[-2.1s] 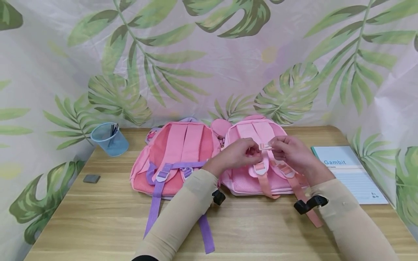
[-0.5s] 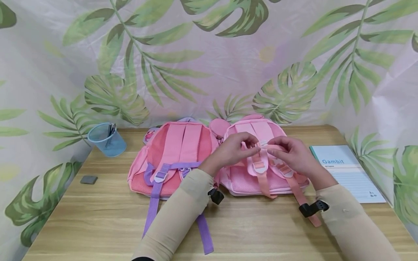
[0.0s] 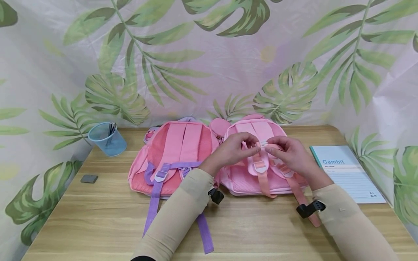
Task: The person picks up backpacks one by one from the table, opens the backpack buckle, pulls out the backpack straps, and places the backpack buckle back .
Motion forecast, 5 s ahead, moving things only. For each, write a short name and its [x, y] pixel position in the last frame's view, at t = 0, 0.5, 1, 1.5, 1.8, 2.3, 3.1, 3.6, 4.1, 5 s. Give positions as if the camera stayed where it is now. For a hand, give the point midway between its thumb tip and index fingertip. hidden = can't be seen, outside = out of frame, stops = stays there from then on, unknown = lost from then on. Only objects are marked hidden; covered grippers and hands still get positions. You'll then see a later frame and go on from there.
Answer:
left hand: [251, 147] [250, 148] [250, 148] [250, 149] [251, 148] [251, 149] [251, 155] [251, 159] stops

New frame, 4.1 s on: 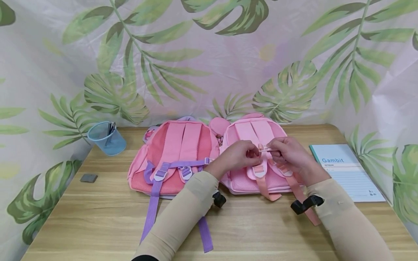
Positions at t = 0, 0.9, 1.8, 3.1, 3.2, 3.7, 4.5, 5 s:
left hand: [251, 159] [251, 160] [251, 148] stops

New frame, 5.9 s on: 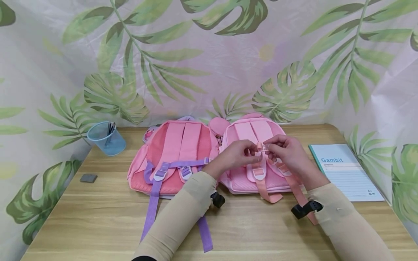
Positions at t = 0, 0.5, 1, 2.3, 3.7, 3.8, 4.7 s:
left hand: [251, 156] [251, 161] [251, 163] [250, 165] [254, 145] stops
right hand: [257, 145] [257, 145] [257, 146] [264, 139] [261, 139] [261, 138] [258, 147]

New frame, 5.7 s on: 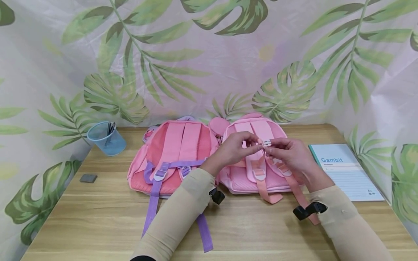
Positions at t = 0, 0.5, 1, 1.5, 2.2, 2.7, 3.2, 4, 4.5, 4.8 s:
left hand: [252, 146] [252, 146] [252, 147] [252, 147] [255, 147] [251, 159] [251, 164] stops
right hand: [258, 146] [257, 145] [258, 144] [257, 144] [261, 146] [262, 147] [262, 148] [266, 146] [271, 141] [271, 139]

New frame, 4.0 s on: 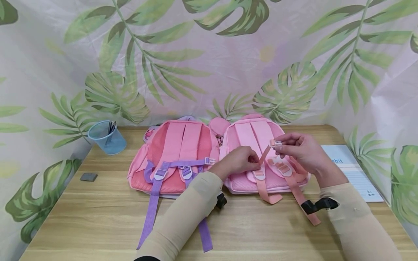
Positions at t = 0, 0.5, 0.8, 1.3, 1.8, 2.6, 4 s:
peach backpack chest strap with buckle: [267, 151] [269, 150] [269, 150] [272, 151] [280, 155] [282, 162] [282, 162]
right hand: [266, 146] [271, 141] [271, 139] [278, 141] [293, 148] [295, 161] [294, 162]

